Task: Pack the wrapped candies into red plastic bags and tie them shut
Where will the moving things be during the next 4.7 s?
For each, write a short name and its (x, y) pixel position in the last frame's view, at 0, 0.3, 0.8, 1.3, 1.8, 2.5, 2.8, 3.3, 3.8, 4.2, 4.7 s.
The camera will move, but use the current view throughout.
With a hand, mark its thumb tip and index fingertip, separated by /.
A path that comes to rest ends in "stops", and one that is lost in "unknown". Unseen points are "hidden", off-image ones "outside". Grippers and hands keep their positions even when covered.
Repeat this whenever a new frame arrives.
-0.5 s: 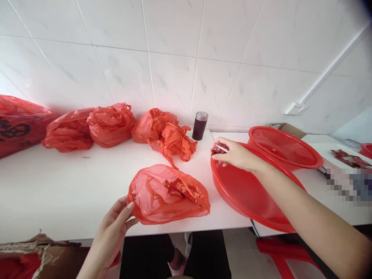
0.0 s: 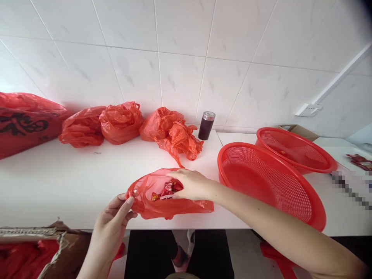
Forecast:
red plastic bag: (166, 197) (167, 195) (182, 175) (180, 161) (172, 185) (175, 174) (177, 188) (177, 158) (174, 181) (176, 184) (177, 185)
left hand: (133, 199)/(132, 199) (124, 180)/(122, 183) (119, 117)/(123, 124) (130, 104)/(136, 107) (185, 136)/(170, 148) (164, 147)/(175, 146) (166, 152)/(170, 159) (148, 140)/(161, 142) (166, 165)/(172, 162) (168, 172)/(173, 171) (166, 179)/(172, 171)
right hand: (173, 199)/(169, 179) (209, 170)/(202, 171) (222, 125)/(219, 122) (211, 122)/(209, 119) (171, 125)/(168, 118) (179, 144)/(169, 140) (186, 147)/(192, 157) (210, 128)/(205, 137) (191, 161)/(187, 163) (194, 169)/(191, 171) (192, 172)/(191, 175)

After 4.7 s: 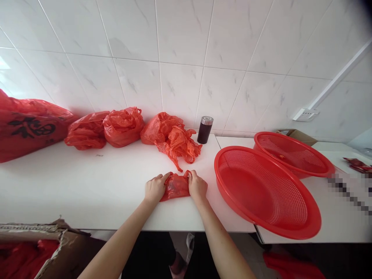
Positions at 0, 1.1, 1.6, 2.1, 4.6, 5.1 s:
red plastic bag: (176, 187) (172, 183) (153, 160) (61, 170) (69, 163) (69, 163)
red plastic bag: (181, 145) (181, 145) (181, 145) (181, 145) (177, 142) (165, 129)
red plastic colander basket: (294, 154) (294, 154) (294, 154) (294, 154) hidden (238, 171)
left hand: (164, 181)/(171, 174) (149, 177)/(147, 171) (145, 151)/(142, 149) (66, 154)/(59, 158) (198, 144)/(196, 140) (151, 120)/(152, 122)
right hand: (190, 174)/(189, 177) (197, 168)/(195, 170) (200, 168)/(201, 166) (196, 169)/(195, 170) unknown

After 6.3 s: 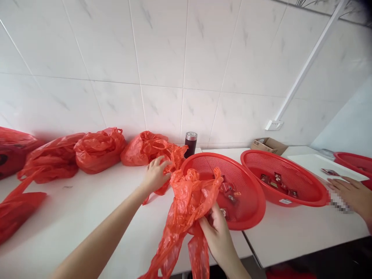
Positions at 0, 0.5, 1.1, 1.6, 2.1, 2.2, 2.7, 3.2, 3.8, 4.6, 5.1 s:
red plastic bag: (187, 209) (181, 212) (207, 219) (209, 214) (185, 216) (186, 221) (138, 253) (150, 267) (158, 251) (154, 264) (160, 241)
left hand: (169, 172)/(170, 161) (171, 144)/(163, 125) (148, 174)/(150, 172) (167, 142)/(162, 132) (165, 218)/(167, 219) (152, 222)/(151, 224) (130, 266)/(134, 264) outside (114, 240)/(123, 238) (114, 249)/(126, 224) (123, 235)/(127, 212)
right hand: (199, 210)/(200, 190) (195, 217)/(197, 197) (216, 195)/(216, 182) (225, 203)/(222, 189) (200, 201)/(203, 187) (206, 199)/(207, 189) (170, 263)/(157, 262) (193, 264)/(187, 232) (204, 273)/(190, 233) (197, 261)/(179, 248) (228, 199)/(212, 181)

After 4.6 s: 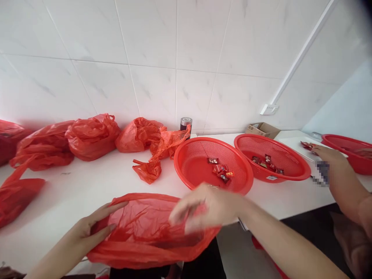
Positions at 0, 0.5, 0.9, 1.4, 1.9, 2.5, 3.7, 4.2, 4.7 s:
red plastic bag: (152, 231) (157, 214) (162, 217) (162, 219) (164, 215) (162, 213) (163, 215) (161, 214) (145, 219)
handful of wrapped candies: (219, 169) (223, 173) (218, 159) (144, 207) (169, 215) stops
handful of wrapped candies: (213, 189) (213, 189) (213, 189) (213, 189) (213, 189) (215, 190) (217, 185) (154, 195) (139, 220)
left hand: (115, 221)/(124, 201) (122, 210)/(124, 191) (132, 216)/(132, 194) (139, 218)/(140, 191) (133, 220)/(135, 196) (127, 223)/(120, 200) (126, 224)/(122, 224) (124, 219)/(123, 225) (92, 211)/(93, 216)
right hand: (186, 222)/(171, 214) (220, 178)/(206, 164) (218, 161)/(213, 160) (159, 212)/(145, 214) (224, 183)/(214, 172) (214, 199)/(211, 182) (222, 191)/(218, 183) (161, 198)/(158, 185) (198, 209)/(199, 217)

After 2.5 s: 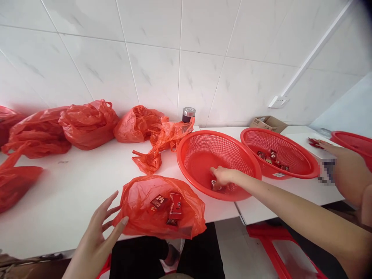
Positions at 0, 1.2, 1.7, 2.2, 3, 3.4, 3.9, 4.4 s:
red plastic bag: (162, 207) (162, 209) (161, 209) (143, 216) (143, 213) (143, 221) (108, 234) (110, 201)
handful of wrapped candies: (217, 184) (219, 180) (154, 190) (137, 216) hidden hidden hidden hidden
left hand: (125, 217)/(117, 193) (123, 219)/(120, 218) (122, 215)/(121, 219) (84, 207)/(86, 211) (40, 206)/(56, 181) (20, 204)/(53, 186) unknown
right hand: (215, 194)/(212, 176) (224, 187)/(219, 178) (160, 194)/(158, 180) (201, 207)/(201, 216) (208, 141)/(205, 145) (210, 137)/(207, 138) (93, 138)/(96, 132) (140, 226)/(133, 212)

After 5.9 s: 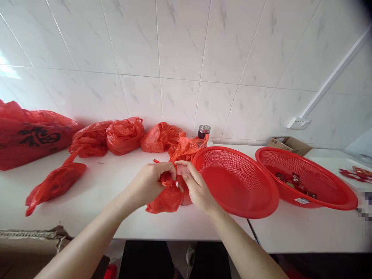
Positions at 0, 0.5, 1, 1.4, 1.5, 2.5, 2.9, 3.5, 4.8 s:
red plastic bag: (167, 195) (167, 209) (156, 212) (164, 208) (169, 204) (167, 202) (167, 202) (165, 202) hidden
left hand: (166, 182)/(174, 183) (149, 185)/(153, 195) (137, 192)/(144, 196) (150, 188)/(151, 195) (150, 191)/(149, 198) (154, 185)/(154, 190) (154, 186)/(154, 190) (140, 191)/(142, 196) unknown
right hand: (182, 168)/(174, 164) (188, 182)/(191, 195) (164, 196)/(173, 192) (175, 194)/(177, 196) (180, 191)/(182, 194) (181, 187)/(182, 190) (182, 188)/(182, 189) (188, 184)/(186, 186) (183, 186)/(183, 185)

